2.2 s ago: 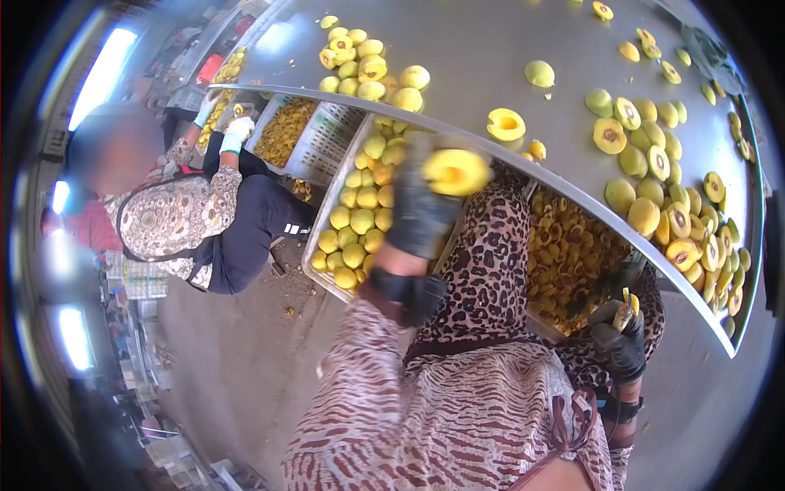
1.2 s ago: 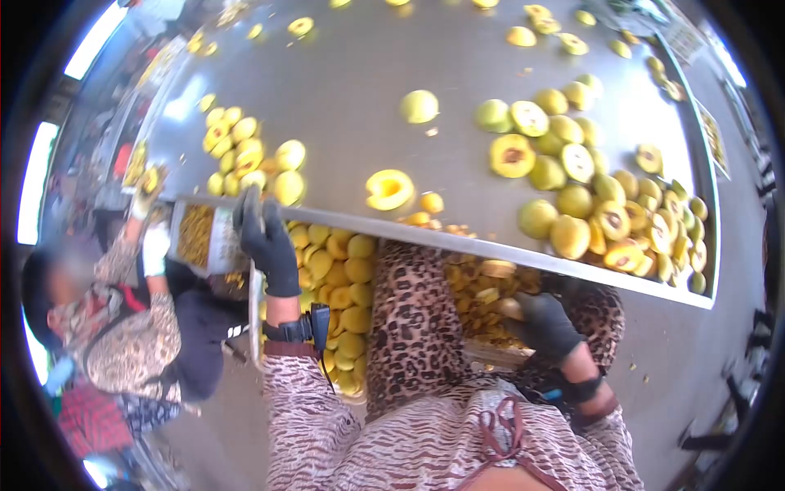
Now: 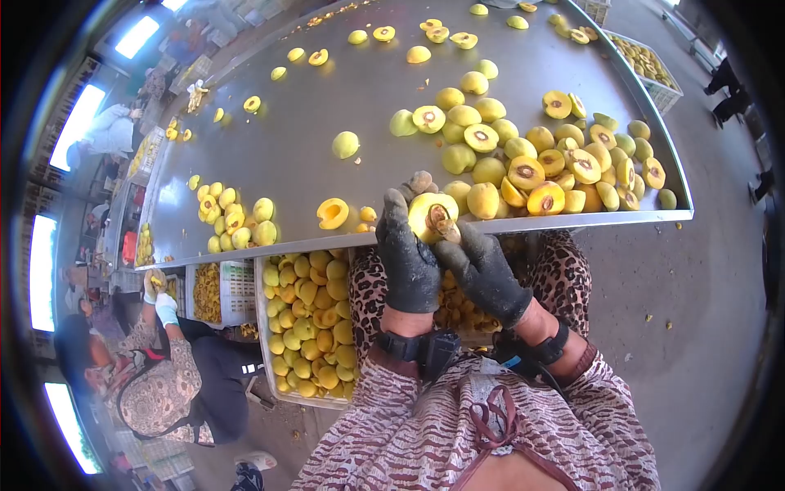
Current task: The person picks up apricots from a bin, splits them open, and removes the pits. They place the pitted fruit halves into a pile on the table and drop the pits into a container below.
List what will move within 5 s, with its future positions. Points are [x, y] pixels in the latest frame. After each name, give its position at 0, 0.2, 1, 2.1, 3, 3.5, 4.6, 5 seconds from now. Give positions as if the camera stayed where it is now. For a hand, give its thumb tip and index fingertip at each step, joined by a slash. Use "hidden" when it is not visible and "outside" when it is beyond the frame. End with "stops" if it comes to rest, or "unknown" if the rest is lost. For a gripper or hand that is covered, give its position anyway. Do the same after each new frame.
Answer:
wooden-handled pitting knife: [448, 228] [458, 238] [471, 249] [483, 251] [476, 287] [462, 307] [485, 304] [475, 248]
yellow apricot half: [433, 216] [442, 219] [461, 226] [462, 234] [487, 269] [383, 204] [362, 202] [362, 202]
yellow-green apricot half: [459, 158] [459, 158] [459, 158] [459, 158] [459, 158] [459, 158] [438, 165] [450, 229]
left hand: [385, 197]/[420, 184] [394, 196]/[422, 196] [424, 197]/[453, 196] [422, 214]/[455, 205] [477, 237]/[486, 249] [383, 191]/[377, 189] [443, 173]/[440, 151] [426, 221]/[451, 199]
right hand: [440, 249]/[445, 241] [451, 245]/[451, 243] [468, 255]/[467, 248] [471, 273]/[473, 268] [472, 298]/[455, 304] [463, 314]/[472, 312] [482, 305]/[490, 309] [467, 269]/[460, 265]

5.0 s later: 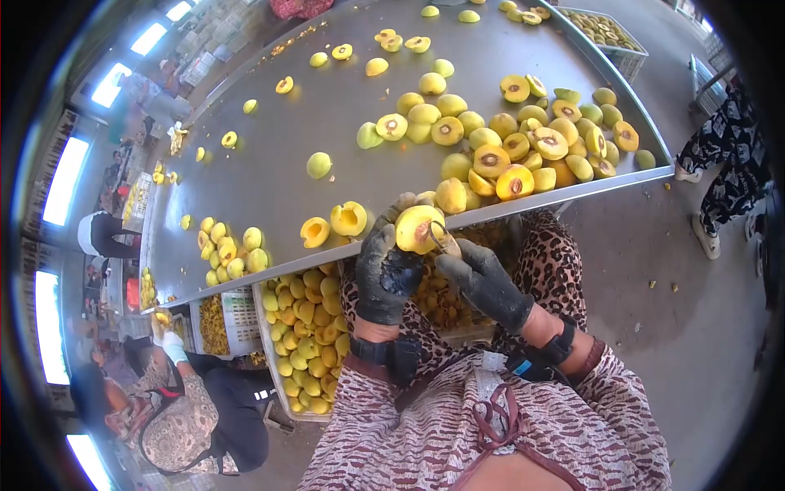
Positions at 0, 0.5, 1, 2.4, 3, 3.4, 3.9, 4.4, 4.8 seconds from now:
wooden-handled pitting knife: [446, 243] [447, 248] [442, 263] [455, 265] [460, 282] [438, 241] [482, 239] [450, 248] [458, 266]
yellow-green apricot half: [420, 228] [432, 234] [428, 243] [369, 215] [380, 221] stops
yellow-green apricot half: [319, 164] [319, 164] [319, 164] [319, 164] [326, 172] [424, 153] [431, 168] [432, 240] [442, 252]
left hand: [390, 225]/[413, 200] [393, 226]/[418, 215] [381, 225]/[418, 221] [362, 187]/[366, 191] [328, 170]/[325, 158] [406, 173]/[402, 145] [415, 155]/[430, 153] [411, 211]/[439, 219] [421, 211]/[446, 226]
right hand: [440, 264]/[435, 262] [438, 264]/[438, 250] [433, 277]/[425, 277] [452, 282]/[459, 285] [455, 287]/[453, 285] [432, 258]/[427, 253] [473, 255]/[472, 249] [449, 265]/[455, 261] [458, 286]/[442, 285]

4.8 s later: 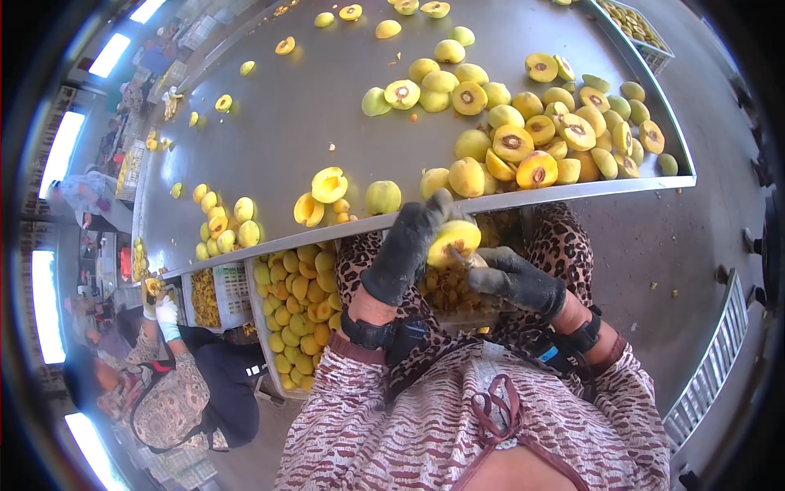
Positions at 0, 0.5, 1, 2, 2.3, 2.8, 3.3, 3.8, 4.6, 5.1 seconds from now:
wooden-handled pitting knife: [470, 259] [475, 266] [439, 283] [472, 240] [464, 230] [463, 219] [465, 247] [480, 289] [456, 255] [462, 254]
yellow-green apricot half: [454, 243] [470, 248] [435, 265] hidden hidden [346, 215] stops
pale yellow apricot half: [402, 95] [402, 95] [402, 95] [431, 110] [399, 134] [444, 203] [458, 227] [486, 285] [357, 190] [354, 190]
left hand: [434, 196]/[459, 213] [434, 215]/[471, 223] [377, 228]/[434, 243] [427, 117]/[422, 93] [366, 137]/[393, 122] [402, 189]/[436, 166] [436, 185]/[465, 200] [491, 229]/[491, 235] [372, 168]/[367, 157] [383, 100]/[366, 92]
right hand: [469, 284]/[450, 277] [457, 294]/[444, 273] [442, 299]/[406, 276] [469, 256]/[472, 248] [462, 252]/[467, 243] [456, 240]/[455, 228] [458, 270]/[446, 252] [473, 301]/[453, 297] [461, 270]/[469, 262] [463, 266]/[472, 261]

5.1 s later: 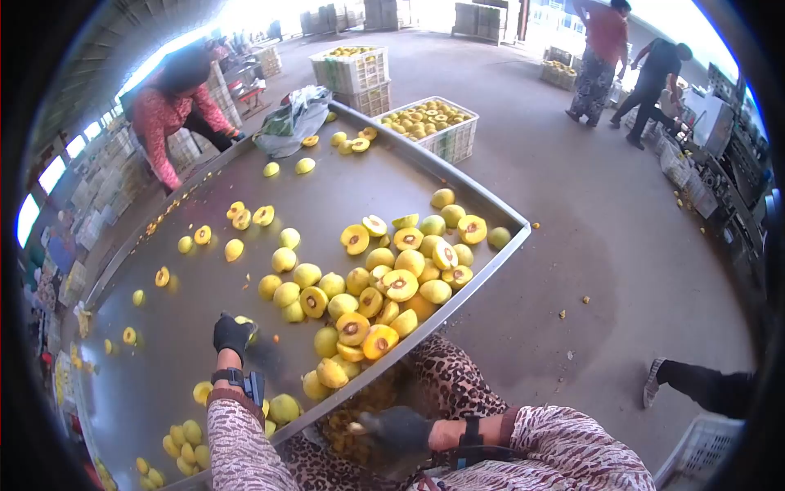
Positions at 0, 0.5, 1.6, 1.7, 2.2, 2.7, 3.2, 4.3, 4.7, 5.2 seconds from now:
wooden-handled pitting knife: [357, 427] [339, 412] [338, 425] [337, 434] [369, 464] [360, 456] [367, 428] [333, 414] [352, 437] [363, 427]
greenish apricot half: [245, 329] [301, 407] [316, 433] [326, 438] [377, 483] [220, 416] hidden [241, 401] stops
yellow apricot half: [270, 286] [270, 286] [270, 286] [270, 286] [270, 286] [270, 286] [269, 285] [320, 399] [335, 417] [289, 424]
left hand: [250, 322]/[235, 317] [267, 411]/[287, 386] [284, 436]/[304, 410] [294, 434]/[311, 417] [344, 468]/[365, 460] [196, 404]/[213, 394] [260, 308]/[255, 285] [276, 407]/[308, 391] [274, 416]/[315, 412] [246, 355]/[237, 347]
right hand: [362, 436]/[368, 428] [341, 432]/[334, 420] [335, 445]/[329, 439] [332, 445]/[326, 442] [367, 483]/[362, 490] [368, 467]/[371, 454] [384, 443]/[382, 436] [337, 431]/[332, 420] [360, 453]/[353, 451] [368, 440]/[363, 432]

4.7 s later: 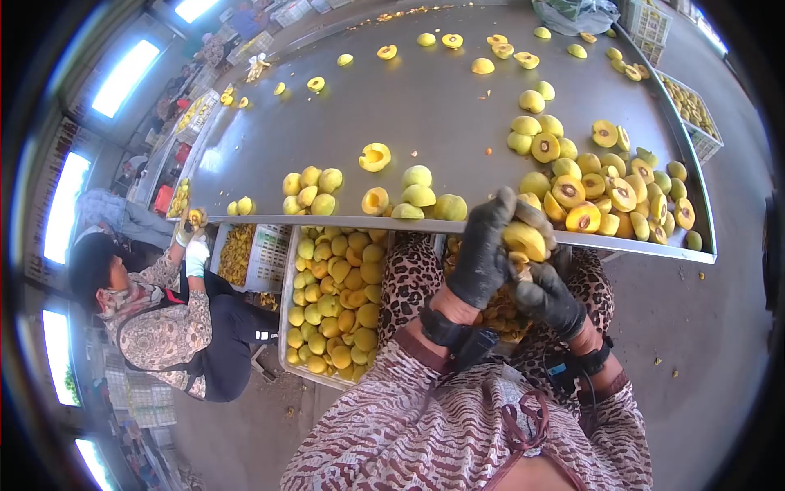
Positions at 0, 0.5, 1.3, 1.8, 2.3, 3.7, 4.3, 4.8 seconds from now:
wooden-handled pitting knife: [521, 269] [514, 276] [537, 263] [586, 216] [548, 262] [518, 293] [528, 286] [555, 234]
yellow apricot half: [524, 241] [445, 215] [381, 197] stops
yellow-green apricot half: [520, 142] [520, 142] [528, 161] [554, 223] [526, 234] [431, 186] [439, 183] [453, 177]
yellow-green apricot half: [525, 125] [525, 125] [525, 125] [525, 125] [525, 125] [525, 125] [513, 152] [550, 213]
left hand: [496, 188]/[528, 216] [462, 141]/[456, 132] [532, 165]/[522, 148] [562, 234]/[558, 187] [516, 212]/[533, 205] [460, 180]/[451, 162] [514, 145]/[519, 136] [534, 197]/[555, 189]
right hand: [517, 289]/[506, 284] [510, 290]/[507, 281] [529, 277]/[529, 274] [568, 226]/[558, 224] [541, 280]/[545, 269] [512, 305]/[513, 305] [523, 294]/[527, 291] [536, 253]/[538, 248]

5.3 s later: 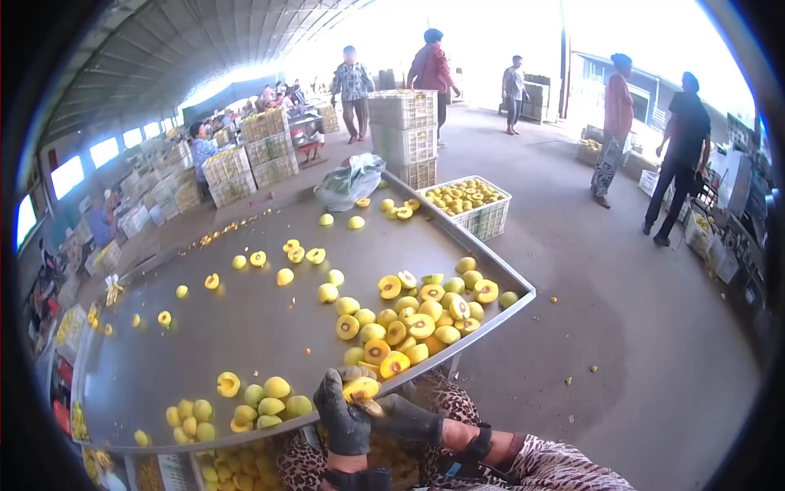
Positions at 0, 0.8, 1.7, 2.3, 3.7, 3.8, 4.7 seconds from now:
wooden-handled pitting knife: [370, 406] [380, 441] [383, 405] [356, 403] hidden hidden [380, 444]
yellow-green apricot half: [361, 389] hidden hidden [280, 382] stops
yellow apricot half: [328, 292] [328, 292] [326, 312] [334, 393] [388, 440] [397, 452] hidden
left hand: [336, 376]/[352, 375] [320, 345]/[312, 331] [327, 316]/[325, 301] [339, 396]/[331, 376] [377, 422]/[387, 422] [382, 427]/[394, 429] [349, 336]/[336, 338]
right hand: [363, 415]/[353, 396] [385, 450]/[385, 447] [380, 414]/[377, 407] [351, 419]/[351, 411] [379, 449]/[360, 450] [379, 446]/[364, 449] [379, 446]/[378, 441]

